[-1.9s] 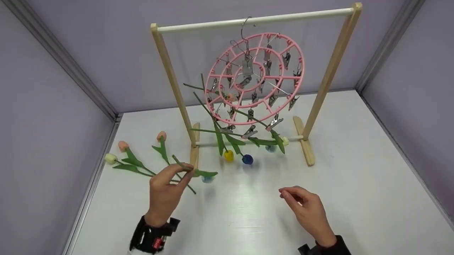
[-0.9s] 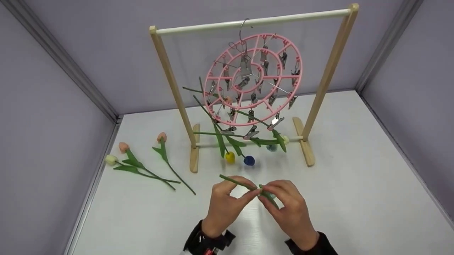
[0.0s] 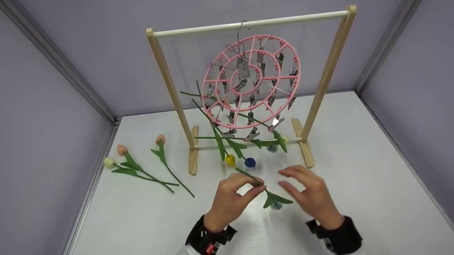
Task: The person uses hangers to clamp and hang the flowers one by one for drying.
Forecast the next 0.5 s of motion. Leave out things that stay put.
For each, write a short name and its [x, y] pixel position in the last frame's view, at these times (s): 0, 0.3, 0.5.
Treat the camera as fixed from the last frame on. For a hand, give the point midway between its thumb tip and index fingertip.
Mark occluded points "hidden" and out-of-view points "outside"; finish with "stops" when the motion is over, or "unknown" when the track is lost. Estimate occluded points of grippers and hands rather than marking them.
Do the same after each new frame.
right hand: [280, 174] [303, 106] [296, 95]

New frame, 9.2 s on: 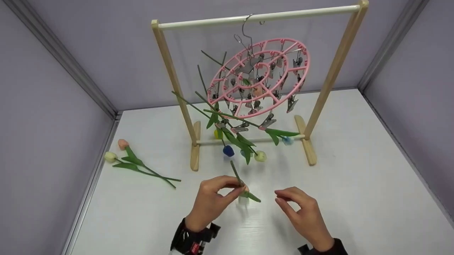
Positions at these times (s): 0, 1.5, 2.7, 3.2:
pink tulip: [243, 186] [276, 178] [286, 136] [283, 125]
left hand: [245, 186] [267, 175] [286, 134] [284, 123]
right hand: [275, 194] [277, 180] [302, 129] [293, 97]

